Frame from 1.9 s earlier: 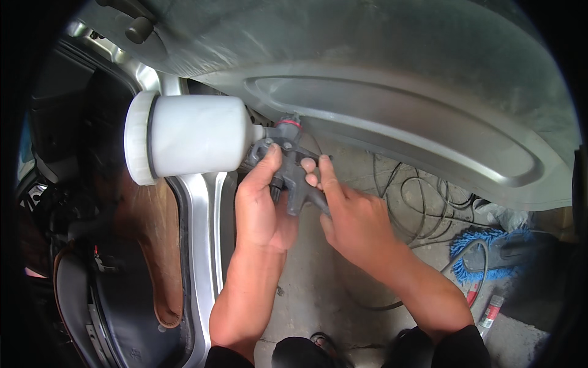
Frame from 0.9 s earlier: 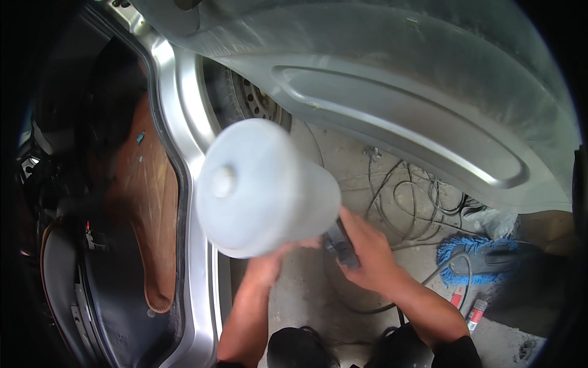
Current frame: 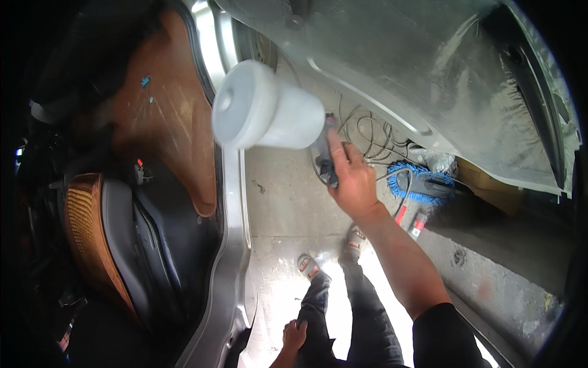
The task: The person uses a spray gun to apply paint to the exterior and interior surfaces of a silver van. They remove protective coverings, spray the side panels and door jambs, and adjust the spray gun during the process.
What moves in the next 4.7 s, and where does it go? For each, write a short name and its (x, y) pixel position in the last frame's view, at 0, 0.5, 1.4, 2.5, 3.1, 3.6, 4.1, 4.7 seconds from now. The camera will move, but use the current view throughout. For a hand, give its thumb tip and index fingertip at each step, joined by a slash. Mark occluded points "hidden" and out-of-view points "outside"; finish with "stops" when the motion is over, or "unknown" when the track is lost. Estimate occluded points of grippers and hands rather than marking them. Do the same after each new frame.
gray spray gun with white paint cup: (294, 124) (319, 117) (299, 123) (431, 165) (327, 267) outside outside outside
left hand: (305, 323)/(297, 323) (292, 347)/(286, 343) (315, 351)/(304, 343) (314, 356)/(313, 355) outside outside outside outside
right hand: (336, 176)/(334, 133) (351, 170)/(351, 134) (321, 149)/(316, 124) (413, 194)/(427, 178) (340, 302)/(333, 283) outside outside outside

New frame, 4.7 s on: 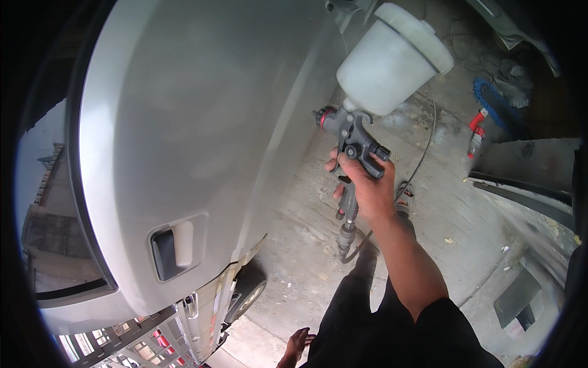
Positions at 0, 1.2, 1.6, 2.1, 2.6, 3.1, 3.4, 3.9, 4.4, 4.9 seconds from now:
gray spray gun with white paint cup: (369, 99) (356, 112) (424, 15) (402, 30) (416, 33) (381, 95) (388, 91) (389, 96) (388, 133) (344, 212)
left hand: (305, 330)/(309, 329) (324, 319)/(327, 320) (327, 321)/(329, 321) (332, 323)/(333, 324) (339, 325)/(338, 326) (339, 328)/(339, 329) (339, 330)/(340, 331) (340, 333)/(341, 332) (344, 334)/(344, 330) (311, 320)/(310, 317)
right hand: (343, 156)/(339, 145) (349, 164)/(345, 137) (410, 44)/(402, 41) (400, 64)/(391, 60) (406, 60)/(399, 60) (381, 135)/(375, 126) (383, 131)/(376, 126) (381, 137)/(376, 126) (376, 181)/(367, 165) (329, 260)/(327, 238)

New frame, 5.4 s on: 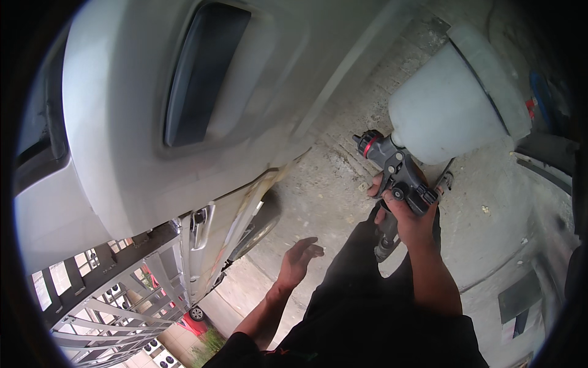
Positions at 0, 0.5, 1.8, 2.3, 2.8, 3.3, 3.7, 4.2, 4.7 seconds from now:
gray spray gun with white paint cup: (424, 143) (468, 228) (445, 217) (447, 199) (433, 201) (450, 200) (438, 219) (476, 223) (474, 174)
silver van rear door with black handle: (239, 60) (198, 36) (320, 44) (307, 61) (307, 65) (310, 64) (299, 55) (312, 56) (300, 15)
left hand: (313, 247)/(315, 239) (184, 109)/(211, 74) (122, 341)/(107, 303) (119, 355)/(101, 324) (122, 365)/(103, 331) (125, 367)/(100, 334) (119, 357)/(98, 320) outside/(108, 330) (135, 362)/(111, 323)
right hand: (387, 193)/(387, 173) (428, 258)/(430, 245) (431, 258)/(436, 230) (430, 242)/(435, 216) (422, 246)/(426, 219) (433, 242)/(441, 215) (428, 267)/(431, 237) (452, 264)/(463, 227) (458, 223)/(463, 193)

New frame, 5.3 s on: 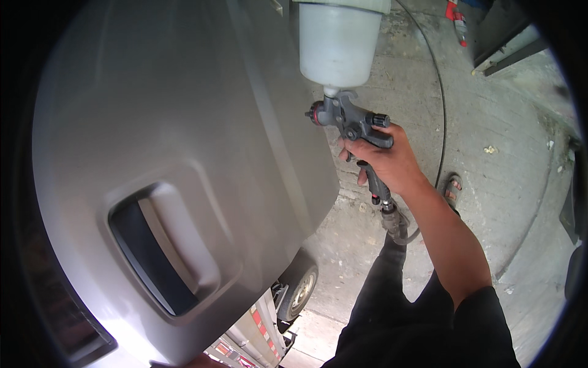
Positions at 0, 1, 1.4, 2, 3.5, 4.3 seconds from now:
gray spray gun with white paint cup: (342, 87) (384, 53) (336, 5) (354, 41) outside outside
silver van rear door with black handle: (161, 138) (151, 86) (163, 74) (180, 77) hidden (134, 119)
left hand: (166, 342)/(149, 359) (141, 332)/(138, 326) (138, 330)/(138, 322) (132, 362)/(137, 347) unknown
right hand: (347, 141)/(342, 135) (388, 88)/(382, 89) (335, 26)/(333, 29) (360, 66)/(357, 69) outside outside

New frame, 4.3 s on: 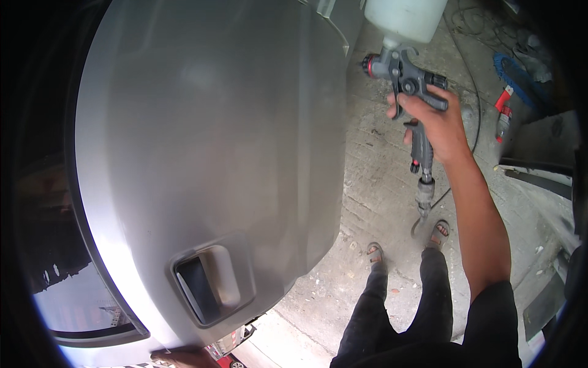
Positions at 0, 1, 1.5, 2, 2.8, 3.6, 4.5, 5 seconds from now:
gray spray gun with white paint cup: (402, 53) (423, 345) (438, 350) (414, 311) (370, 141) (316, 98) (324, 107) (401, 182)
silver van rear door with black handle: (184, 152) (189, 281) (384, 8) (465, 122) (477, 145) stops
left hand: (152, 356)/(152, 336) outside/(181, 358) unknown
right hand: (400, 95)/(394, 95) (400, 360)/(405, 351) (411, 361)/(419, 351) (388, 330)/(401, 316) (380, 183)/(384, 162) (344, 131)/(336, 106) (351, 144)/(345, 121) (403, 223)/(412, 203)

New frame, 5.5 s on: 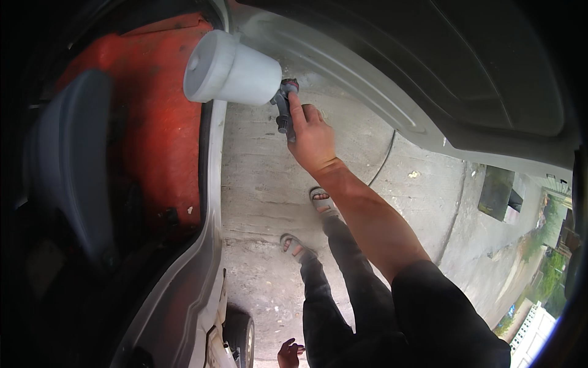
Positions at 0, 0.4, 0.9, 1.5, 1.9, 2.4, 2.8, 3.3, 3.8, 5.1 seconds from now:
gray spray gun with white paint cup: (253, 81) (394, 169) (380, 168) (308, 119) (267, 115) (250, 177) (299, 194) (309, 259) (283, 277) (287, 304)
left hand: (294, 346)/(293, 341) (282, 346)/(282, 340) (292, 348)/(291, 342) (307, 345)/(307, 339) (301, 349)/(301, 345) (305, 346)/(304, 341) (287, 346)/(286, 340) (317, 347)/(310, 343) (324, 358)/(319, 353) (317, 363)/(313, 359)
right hand: (295, 135)/(294, 93) (405, 205)/(415, 183) (391, 202)/(400, 179) (304, 166)/(303, 152) (267, 157)/(267, 134) (267, 218)/(264, 198) (304, 230)/(302, 210) (318, 290)/(311, 272) (290, 305)/(282, 294) (296, 331)/(286, 318)

